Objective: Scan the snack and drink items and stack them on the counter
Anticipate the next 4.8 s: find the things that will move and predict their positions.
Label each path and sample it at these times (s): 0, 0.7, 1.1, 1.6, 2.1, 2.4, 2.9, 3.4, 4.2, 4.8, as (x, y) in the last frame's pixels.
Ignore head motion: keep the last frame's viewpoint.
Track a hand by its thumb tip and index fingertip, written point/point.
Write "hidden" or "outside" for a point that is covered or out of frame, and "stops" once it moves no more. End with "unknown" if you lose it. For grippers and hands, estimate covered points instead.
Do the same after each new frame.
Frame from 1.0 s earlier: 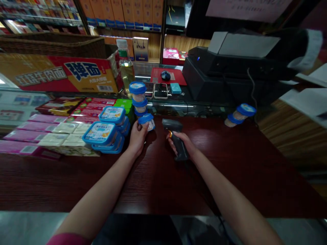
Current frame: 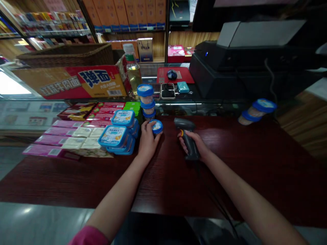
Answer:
black barcode scanner: (188, 136) (189, 136) (198, 135) (282, 143) (288, 141) (285, 142) (216, 145) (194, 139) stops
round snack cup with blue lid: (156, 128) (149, 124) stops
round snack cup with blue lid: (262, 108) (262, 108) (262, 108) (262, 108) (260, 107) (251, 119) (175, 127) (167, 122) (159, 121) (149, 115)
left hand: (159, 133)/(156, 122) (153, 132)/(155, 121) (163, 136)/(161, 121) (233, 132)/(231, 118) (262, 115)/(252, 105) (253, 128)/(242, 114) (174, 128)/(177, 128) (170, 125)/(166, 124) (166, 129)/(156, 117) (152, 122)/(149, 112)
right hand: (183, 131)/(179, 135) (184, 130)/(180, 135) (196, 130)/(191, 134) (284, 136)/(271, 139) (292, 134)/(281, 135) (290, 134)/(278, 136) (216, 139)/(208, 145) (191, 132)/(185, 138) (194, 130)/(189, 136) (191, 131)/(187, 136)

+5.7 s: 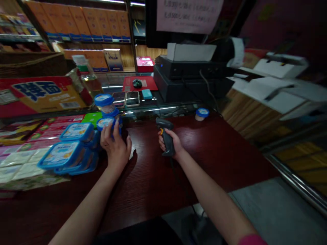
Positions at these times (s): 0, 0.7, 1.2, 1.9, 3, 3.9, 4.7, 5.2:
black barcode scanner: (166, 135) (226, 131) (221, 131) (158, 143) (160, 140) (160, 139) (160, 141) (144, 163)
round snack cup with blue lid: (202, 114) (202, 113) (192, 120) (132, 132) (102, 116) stops
rectangular snack tub with light blue lid: (60, 157) (60, 157) (60, 157) (60, 157) (60, 157) (60, 157) (60, 157) (67, 158)
left hand: (133, 138)/(121, 123) (203, 120)/(195, 108) (195, 118)/(193, 118) (132, 132)/(128, 129) (112, 123)/(99, 111) (107, 120)/(96, 109) (131, 158)/(136, 146) (83, 164)/(51, 152)
right hand: (165, 129)/(160, 134) (228, 125)/(223, 126) (221, 125)/(216, 128) (153, 136)/(150, 142) (157, 135)/(155, 140) (157, 134)/(155, 139) (158, 135)/(155, 140) (140, 158)/(137, 165)

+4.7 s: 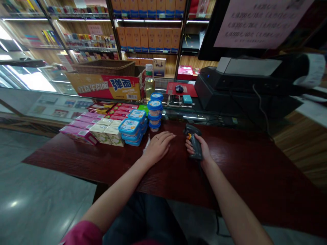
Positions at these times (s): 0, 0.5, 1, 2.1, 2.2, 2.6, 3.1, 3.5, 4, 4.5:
black barcode scanner: (194, 140) (178, 152) (188, 145) (192, 147) (198, 145) (250, 151) (288, 157) (279, 152) (275, 153) (203, 148)
rectangular snack tub with light blue lid: (129, 127) (133, 127) (154, 134) (165, 135) (169, 139) (188, 155) (245, 138) (246, 127) (243, 129) (243, 129)
left hand: (168, 144)/(175, 136) (139, 136)/(126, 121) (158, 144)/(142, 125) (164, 134)/(163, 131) unknown
right hand: (193, 134)/(189, 137) (176, 147)/(172, 152) (187, 140)/(184, 144) (190, 139)/(186, 144) (197, 138)/(192, 143) (252, 143)/(246, 146) (293, 151)/(285, 152) (283, 146)/(275, 147) (279, 148)/(272, 149) (203, 143)/(198, 146)

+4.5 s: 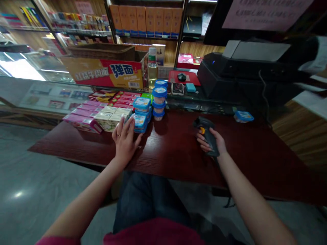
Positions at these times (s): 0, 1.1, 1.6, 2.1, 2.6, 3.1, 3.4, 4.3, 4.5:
black barcode scanner: (207, 133) (204, 126) (206, 125) (207, 123) (204, 125) (206, 125) (225, 124) (294, 139) (292, 137)
rectangular snack tub with light blue lid: (138, 122) (183, 122) (185, 117) (182, 112) (178, 112) (178, 114) (189, 125) (252, 128) (252, 125)
left hand: (142, 134)/(137, 120) (183, 124)/(186, 118) (184, 122)/(184, 111) (176, 112)/(182, 108) (173, 107)/(180, 110) (179, 110)/(180, 109) (193, 131)/(189, 120) (251, 135)/(250, 126) (250, 131)/(250, 123)
right hand: (208, 128)/(203, 132) (204, 118)/(199, 122) (205, 118)/(201, 120) (206, 118)/(203, 120) (203, 120)/(198, 123) (205, 119)/(199, 123) (225, 118)/(219, 121) (300, 134)/(292, 134) (299, 133)/(293, 133)

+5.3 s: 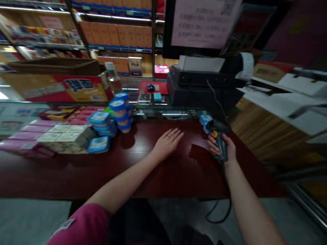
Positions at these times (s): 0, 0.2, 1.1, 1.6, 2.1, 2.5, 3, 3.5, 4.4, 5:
black barcode scanner: (219, 137) (190, 142) (134, 144) (162, 134) (164, 132) (164, 132) (162, 134) (163, 134) (185, 136) (239, 136)
rectangular snack tub with light blue lid: (99, 145) (99, 145) (112, 154) (138, 127) (143, 126) (140, 125) (143, 125) (143, 126) (156, 140) (198, 120)
left hand: (177, 142)/(184, 133) (136, 148)/(143, 136) (101, 160)/(110, 151) (131, 128)/(137, 125) (138, 126)/(142, 121) (138, 126)/(140, 122) (138, 126)/(142, 121) (140, 127)/(142, 121) (155, 148)/(157, 129) (201, 126)/(198, 114)
right hand: (219, 134)/(213, 135) (190, 138)/(186, 141) (133, 138)/(130, 143) (161, 128)/(158, 132) (162, 127)/(159, 130) (163, 128)/(159, 131) (161, 129)/(158, 133) (161, 129)/(158, 134) (184, 131)/(180, 135) (242, 131)/(235, 132)

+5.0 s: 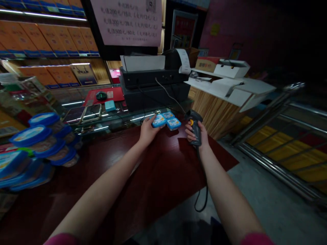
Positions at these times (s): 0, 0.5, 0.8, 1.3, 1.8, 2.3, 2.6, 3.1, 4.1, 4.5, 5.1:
black barcode scanner: (195, 126) (196, 125) (195, 125) (194, 125) (194, 126) (143, 151) (77, 174) (91, 165) (132, 145) (145, 143) (197, 129)
rectangular snack tub with light blue lid: (159, 121) (170, 112) stops
rectangular snack tub with light blue lid: (9, 164) (9, 164) (9, 164) (9, 164) (9, 164) (9, 164) (11, 165) (49, 178) (109, 137) (118, 145) (151, 147)
left hand: (163, 126)/(157, 115) (172, 117)/(173, 109) (170, 117)/(174, 112) (169, 118)/(172, 113) (164, 126)/(166, 116) (20, 210)/(12, 192) (18, 175)/outside (21, 200)/(11, 181) (97, 137)/(104, 136) (116, 150)/(113, 139) (152, 157)/(154, 143)
right hand: (196, 121)/(191, 124) (198, 119)/(193, 121) (196, 119)/(191, 122) (196, 120)/(192, 122) (195, 121)/(191, 123) (142, 146)/(141, 151) (73, 167)/(71, 173) (86, 162)/(84, 166) (127, 143)/(127, 146) (142, 139)/(140, 142) (195, 124)/(194, 126)

